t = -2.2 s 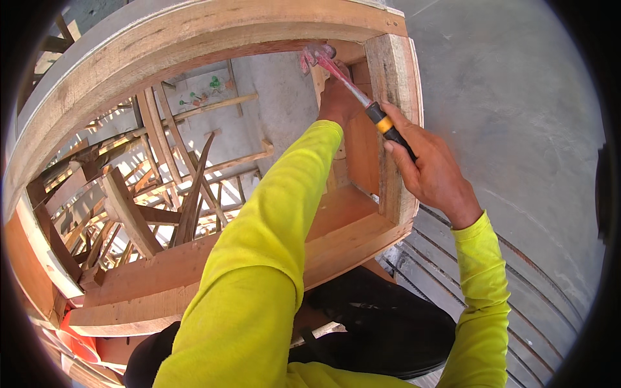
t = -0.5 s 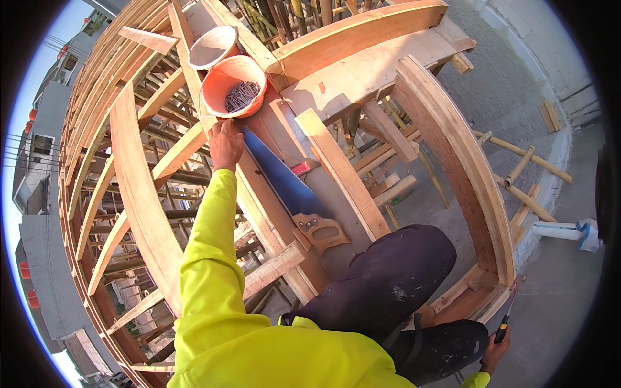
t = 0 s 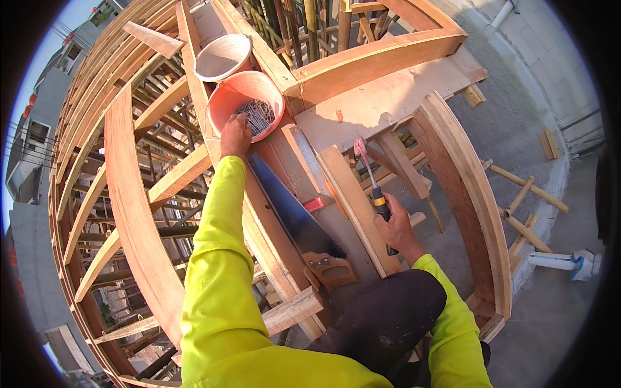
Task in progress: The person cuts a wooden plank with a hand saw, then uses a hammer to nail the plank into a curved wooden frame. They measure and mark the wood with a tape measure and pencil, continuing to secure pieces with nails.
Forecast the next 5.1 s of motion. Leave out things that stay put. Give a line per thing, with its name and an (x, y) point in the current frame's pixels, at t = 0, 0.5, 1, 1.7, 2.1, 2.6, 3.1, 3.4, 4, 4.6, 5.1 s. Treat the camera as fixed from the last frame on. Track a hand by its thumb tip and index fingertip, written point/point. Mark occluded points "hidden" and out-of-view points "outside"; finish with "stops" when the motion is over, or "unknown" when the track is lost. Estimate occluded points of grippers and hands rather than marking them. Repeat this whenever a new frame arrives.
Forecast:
red claw hammer with black and yellow grip: (374, 184) (349, 194) (346, 196) (347, 178) (486, 258) (495, 386) (485, 385) outside outside outside (462, 364)
handful of steel nails: hidden hidden hidden (276, 147) hidden hidden hidden hidden hidden (467, 319) (475, 303)
left hand: (247, 125)/(244, 115) (243, 113)/(234, 112) (235, 104)/(231, 103) (270, 141)/(274, 138) (330, 276)/(329, 278) (343, 290)/(343, 284) (323, 289)/(321, 287) (313, 291)/(310, 291) (321, 293)/(317, 296) (467, 322)/(463, 322) (479, 304)/(478, 304)
right hand: (381, 220)/(382, 199) (357, 228)/(365, 202) (353, 228)/(360, 201) (349, 212)/(355, 196) (467, 290)/(478, 272) outside outside outside outside outside (451, 372)/(462, 367)

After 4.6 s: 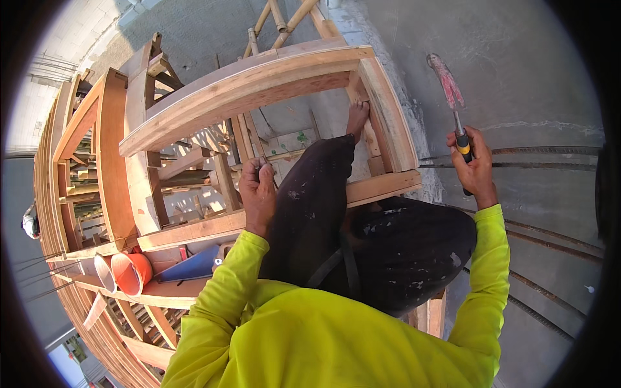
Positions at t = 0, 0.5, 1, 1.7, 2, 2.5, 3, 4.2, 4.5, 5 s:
red claw hammer with black and yellow grip: (458, 124) (389, 144) (379, 123) (398, 115) (397, 109) (396, 110) (388, 105) (357, 87) (367, 93) (393, 121)
handful of steel nails: (260, 164) (337, 96) (341, 91) (340, 112) (326, 118) (329, 115) (316, 111) (316, 124) (321, 106) (361, 51)
left hand: (266, 164)/(268, 166) (341, 90)/(341, 90) (343, 87)/(342, 86) (343, 104)/(343, 103) (332, 113)/(332, 112) (334, 110)/(334, 110) (323, 105)/(325, 105) (319, 114)/(320, 116) (327, 99)/(328, 98) (364, 53)/(364, 51)
right hand: (452, 146)/(456, 128) (392, 166)/(392, 146) (384, 142)/(382, 121) (391, 132)/(398, 122) (391, 123)/(395, 118) (387, 126)/(393, 120) (382, 119)/(390, 113) (373, 94)/(357, 83) (376, 110)/(373, 88) (379, 131)/(389, 122)

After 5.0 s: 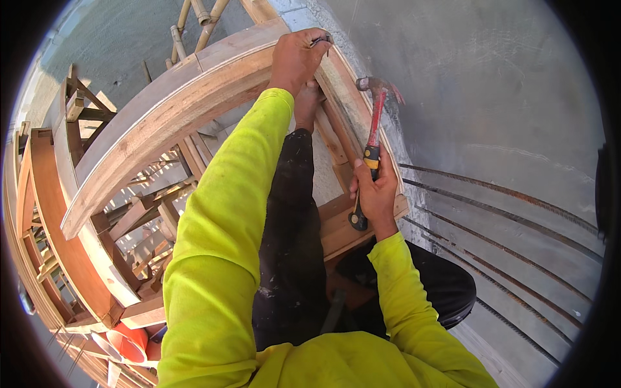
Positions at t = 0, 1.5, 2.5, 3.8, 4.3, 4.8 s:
red claw hammer with black and yellow grip: (374, 141) (382, 125) (278, 201) (201, 294) (198, 300) (195, 299)
orange bucket of nails: (128, 342) (128, 342) (128, 342) (149, 344) (143, 343) (143, 343)
handful of steel nails: (319, 40) (292, 78) hidden hidden hidden hidden
left hand: (325, 44)/(323, 40) (296, 80)/(294, 81) (152, 347)/(149, 348) (161, 328)/(165, 328) (155, 316)/(152, 312) (142, 321)/(140, 319)
right hand: (357, 159)/(368, 140) (365, 144)/(372, 127) (279, 234)/(278, 205) (221, 310)/(206, 291) (218, 315)/(201, 296) (217, 312)/(211, 299)

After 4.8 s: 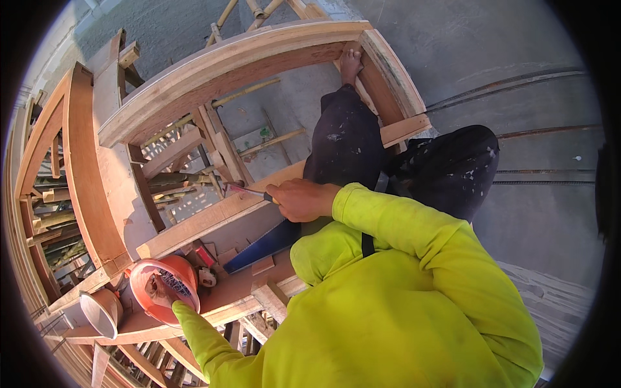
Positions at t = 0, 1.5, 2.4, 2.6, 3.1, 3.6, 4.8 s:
red claw hammer with black and yellow grip: (260, 194) (392, 78) (406, 45) (407, 42) (417, 36) (405, 41) (410, 35)
left hand: (154, 277)/(152, 275) (371, 24)/(369, 24) (371, 27)/(368, 27) (370, 27)/(367, 27) (371, 29)/(368, 28) (369, 29)/(369, 26) (370, 56)/(358, 57)
right hand: (285, 206)/(278, 195) (390, 89)/(391, 84) (404, 55)/(406, 46) (405, 51)/(406, 43) (410, 46)/(413, 36) (406, 49)/(408, 39) (413, 45)/(415, 35)

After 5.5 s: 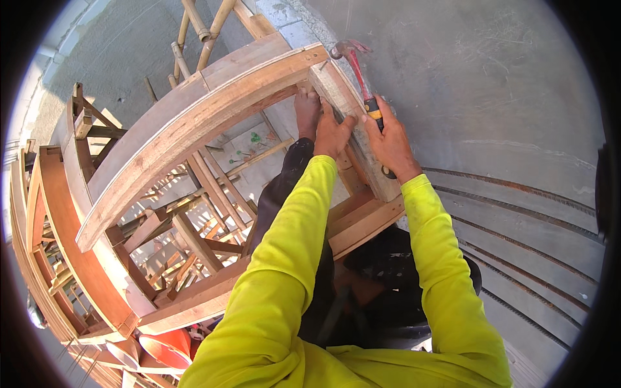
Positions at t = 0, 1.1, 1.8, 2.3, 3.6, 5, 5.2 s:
red claw hammer with black and yellow grip: (367, 96) (452, 114) (491, 39) (436, 89) (374, 147) (301, 152) (321, 183)
left hand: (350, 122)/(317, 101) (346, 125)/(316, 105) (345, 125)/(312, 110) (351, 123)/(318, 107) (216, 254)/(201, 244) (218, 279)/(216, 277) (199, 289)/(191, 288)
right hand: (376, 115)/(388, 90) (419, 106)/(418, 94) (428, 75)/(416, 71) (404, 94)/(400, 84) (375, 174)/(381, 161) (320, 176)/(318, 152) (330, 200)/(335, 198)

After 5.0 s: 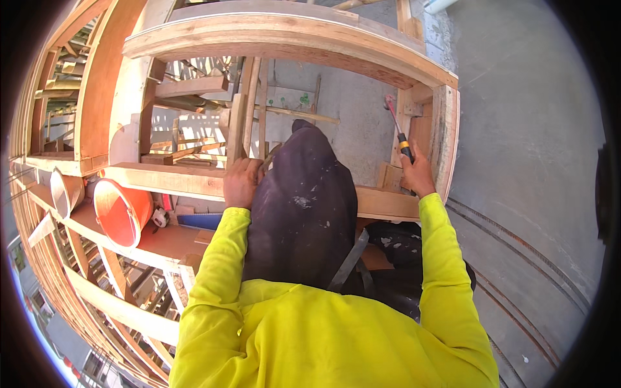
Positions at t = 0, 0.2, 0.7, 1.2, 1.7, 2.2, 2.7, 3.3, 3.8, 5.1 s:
red claw hammer with black and yellow grip: (400, 131) (404, 160) (410, 174) (418, 199) (408, 206) (393, 208) (411, 172) (406, 139) (407, 121) (404, 124)
handful of steel nails: hidden (247, 162) (179, 182) (133, 199) (104, 211) (217, 242) (315, 132) (403, 96) hidden hidden
left hand: (261, 167)/(260, 165) (246, 160)/(242, 153) (121, 205)/(119, 200) (132, 194)/(130, 192) (110, 196)/(112, 197) (223, 244)/(223, 236) (315, 139)/(319, 137) (407, 99)/(408, 97) (411, 101)/(413, 101) (410, 103)/(412, 101)
right hand: (402, 156)/(408, 141) (402, 176)/(403, 177) (408, 197)/(409, 199) (404, 230)/(414, 216) (394, 238)/(402, 224) (386, 237)/(391, 222) (408, 204)/(420, 185) (402, 154)/(409, 148) (404, 136)/(415, 123) (404, 140)/(411, 126)

